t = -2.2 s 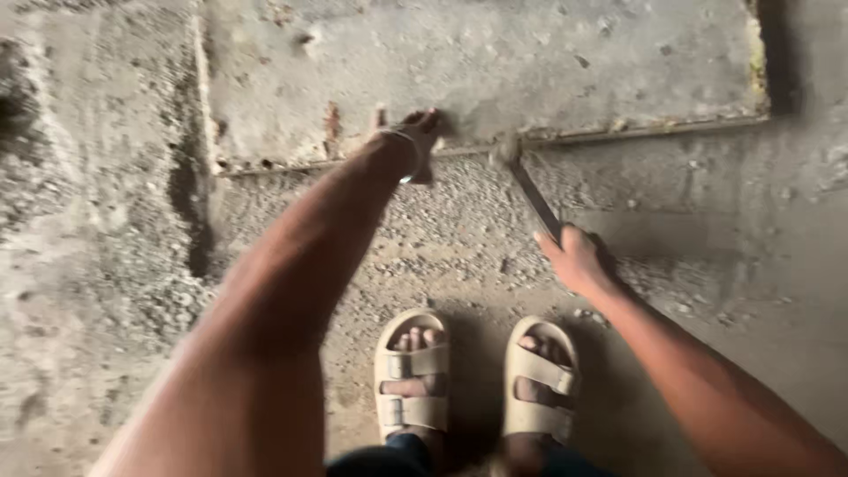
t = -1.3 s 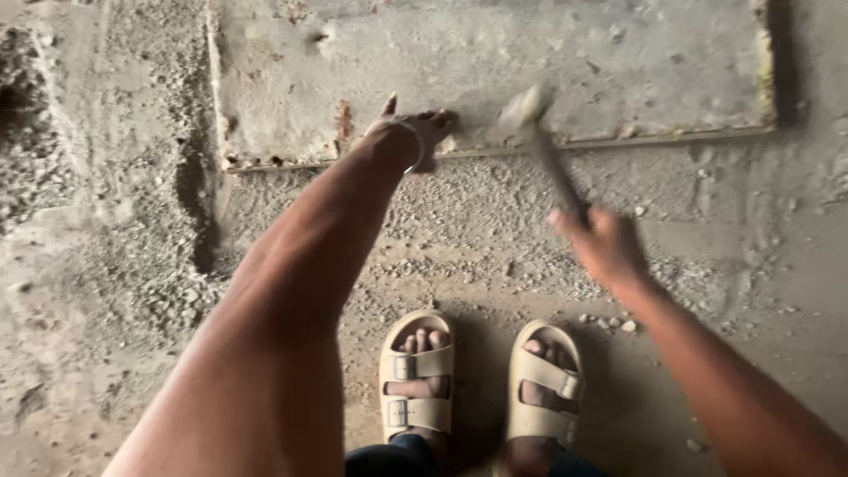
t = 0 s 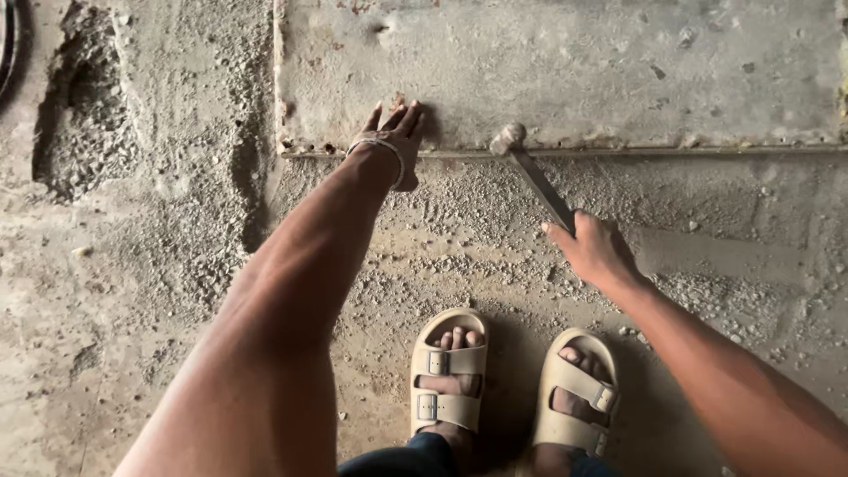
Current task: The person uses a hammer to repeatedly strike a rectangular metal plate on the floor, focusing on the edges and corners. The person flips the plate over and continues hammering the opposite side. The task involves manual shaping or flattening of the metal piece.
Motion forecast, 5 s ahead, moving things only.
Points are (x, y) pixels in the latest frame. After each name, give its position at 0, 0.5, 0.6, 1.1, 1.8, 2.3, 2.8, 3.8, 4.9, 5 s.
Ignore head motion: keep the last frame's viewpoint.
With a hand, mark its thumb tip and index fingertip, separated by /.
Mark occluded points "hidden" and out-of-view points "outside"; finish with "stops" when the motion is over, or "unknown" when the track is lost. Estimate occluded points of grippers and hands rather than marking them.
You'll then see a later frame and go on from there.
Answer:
metal-handled hammer: (539, 184) (596, 87) (491, 184) (632, 21) (574, 46) (467, 157) (463, 194) (614, 228) (545, 213) (554, 185)
rectangular metal plate: (559, 27) (559, 27) (559, 27) (559, 27) (559, 27) (559, 27) (559, 27) (588, 52) (657, 54) (653, 33)
left hand: (404, 176)/(423, 111) (356, 164)/(366, 103) (341, 168)/(348, 107) (332, 166)/(357, 107) (330, 152)/(357, 100) (318, 154)/(347, 107) (315, 157)/(343, 107) (306, 115)/(292, 132) (392, 196)/(380, 119) (389, 197)/(379, 119)
right hand: (540, 225)/(557, 239) (540, 172)/(541, 191) (504, 211)/(520, 229) (542, 92)/(537, 134) (499, 139)/(508, 169) (488, 216)/(515, 230) (477, 228)/(501, 236) (593, 253)/(594, 272) (547, 240)/(557, 264) (561, 223)/(574, 253)

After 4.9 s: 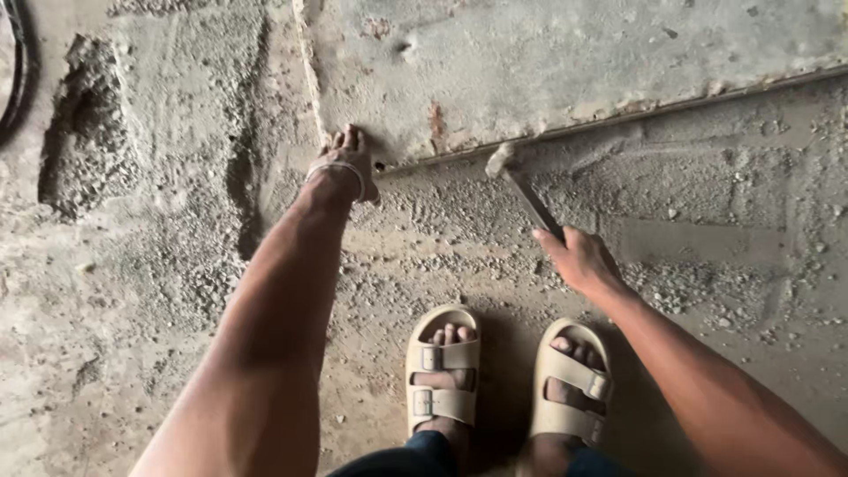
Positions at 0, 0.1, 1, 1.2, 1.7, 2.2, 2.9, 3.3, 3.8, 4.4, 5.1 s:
metal-handled hammer: (529, 199) (532, 169) (536, 85) (660, 26) (523, 69) (487, 197) (450, 191) (486, 35) (379, 50) (350, 49) (349, 16)
rectangular metal plate: (583, 24) (516, 14) stops
left hand: (378, 196)/(360, 121) (376, 197)/(359, 121) (366, 169)/(366, 118) (360, 159)/(364, 119) (352, 165)/(361, 121) (339, 166)/(352, 125) (310, 171)/(337, 130) (274, 133)/(284, 76) (260, 132)/(266, 120) (266, 155)/(265, 140) (216, 156)/(220, 145)
right hand: (533, 226)/(546, 250) (541, 207)/(559, 236) (547, 162)/(553, 183) (576, 134)/(566, 167) (534, 157)/(551, 181) (498, 232)/(518, 242) (465, 211)/(487, 224) (442, 142)/(453, 160) (411, 127)/(428, 138) (382, 118)/(403, 123) (354, 91)/(369, 93)

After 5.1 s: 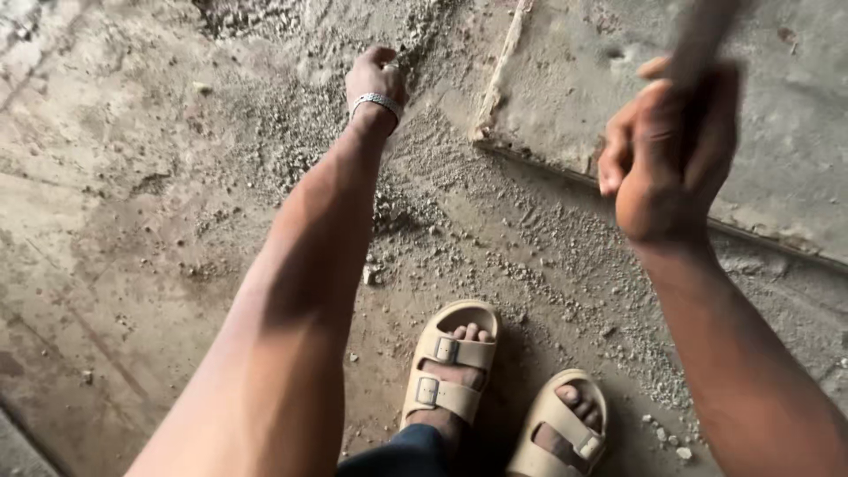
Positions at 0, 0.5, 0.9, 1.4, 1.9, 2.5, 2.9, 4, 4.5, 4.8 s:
metal-handled hammer: (702, 33) (567, 103) (523, 168) (700, 103) (717, 27) (596, 33) (541, 143) outside (713, 296) outside
rectangular metal plate: (762, 106) (762, 106) (762, 106) (762, 106) (762, 106) (762, 106) (762, 106) outside outside outside
left hand: (386, 65)/(394, 56) (326, 2)/(328, 17) (321, 4)/(313, 5) (374, 9)/(382, 18) (367, 1)/(373, 35) (367, 25)/(360, 48) (358, 24)/(357, 36) (601, 224)/(615, 180) (607, 249)/(630, 194) (603, 246)/(636, 191)
right hand: (646, 112)/(636, 116) (566, 165)/(576, 177) (535, 197)/(546, 212) (614, 167)/(602, 176) (654, 137)/(643, 149) (582, 140)/(580, 160) (534, 190)/(552, 209) outside (679, 335)/(679, 358) outside

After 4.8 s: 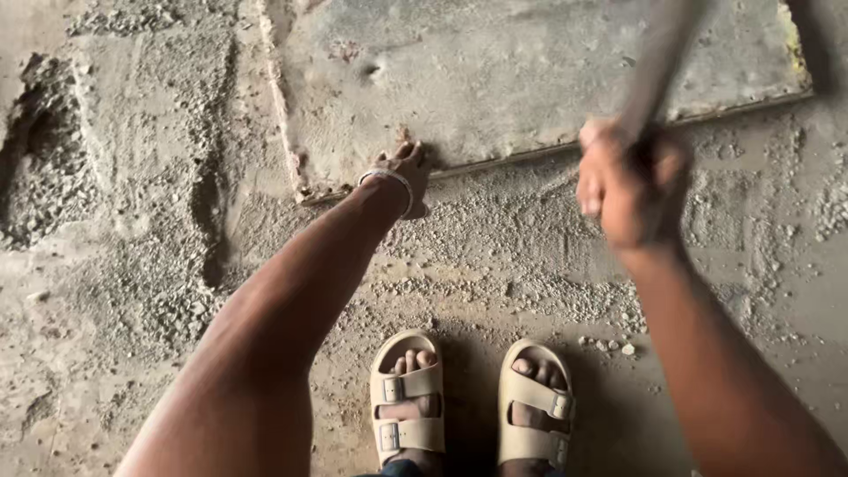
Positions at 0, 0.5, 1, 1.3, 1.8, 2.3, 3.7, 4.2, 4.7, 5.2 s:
metal-handled hammer: (659, 64) (555, 202) (565, 184) (613, 159) (596, 187) (829, 91) outside (670, 141) (612, 167) (821, 62)
left hand: (429, 214)/(428, 157) (416, 207)/(421, 156) (411, 206)/(414, 167) (410, 205)/(411, 170) (412, 205)/(410, 176) (406, 206)/(412, 175) (426, 202)/(426, 160) (426, 176)/(431, 122) (423, 176)/(421, 121) (410, 189)/(416, 135)
right hand: (596, 142)/(591, 176) (553, 247)/(569, 267) (578, 202)/(576, 233) (599, 213)/(606, 238) (578, 227)/(585, 241) (703, 120)/(684, 151) (828, 89)/(787, 131) (652, 187)/(659, 214) (613, 187)/(610, 220) (716, 96)/(704, 128)

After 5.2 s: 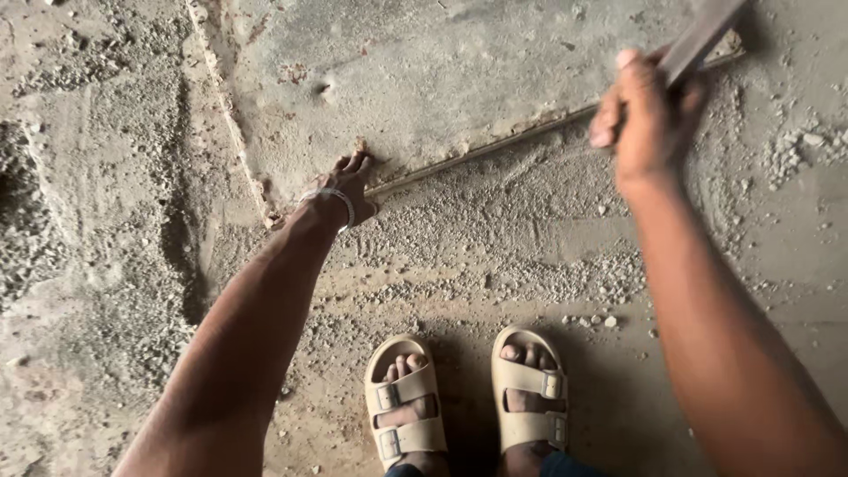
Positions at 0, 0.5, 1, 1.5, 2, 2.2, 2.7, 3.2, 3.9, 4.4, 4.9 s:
metal-handled hammer: (702, 33) (550, 120) (496, 196) (630, 72) (511, 90) (650, 31) (543, 92) (476, 191) (462, 199) (556, 98) (492, 60)
left hand: (377, 205)/(375, 152) (377, 203)/(370, 152) (371, 208)/(361, 155) (368, 206)/(366, 155) (369, 203)/(367, 165) (366, 204)/(373, 155) (369, 202)/(376, 155) (385, 209)/(357, 151) (361, 206)/(325, 155) (358, 208)/(321, 145) (347, 221)/(319, 149)
right hand: (621, 76)/(620, 106) (551, 190)/(562, 205) (502, 230)/(517, 248) (536, 134)/(545, 171) (530, 168)/(546, 197) (577, 77)/(558, 126) (553, 168)/(558, 187) (476, 227)/(499, 245) (467, 230)/(492, 245) (475, 140)/(484, 175) (477, 155)/(489, 173)

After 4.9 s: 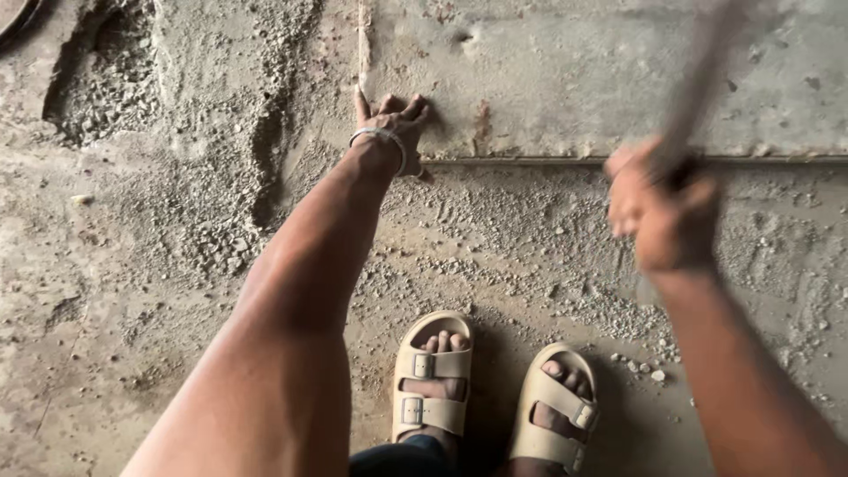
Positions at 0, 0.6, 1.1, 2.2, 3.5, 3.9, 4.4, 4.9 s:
metal-handled hammer: (700, 82) (545, 188) (536, 197) (731, 48) (523, 174) (588, 81) (516, 182) (596, 165)
rectangular metal plate: (643, 37) (643, 37) (643, 37) (643, 37) (643, 37) (643, 37) (615, 11) outside
left hand: (435, 189)/(431, 106) (428, 181)/(426, 102) (410, 179)/(434, 106) (399, 172)/(426, 104) (397, 172)/(411, 108) (396, 169)/(402, 109) (350, 143)/(339, 163) (428, 125)/(384, 87)
right hand: (629, 176)/(634, 200) (558, 244)/(584, 263) (542, 232)/(559, 245) (627, 157)/(629, 193) (536, 219)/(559, 247) (559, 167)/(552, 201) (523, 227)/(541, 251) (606, 204)/(616, 234)

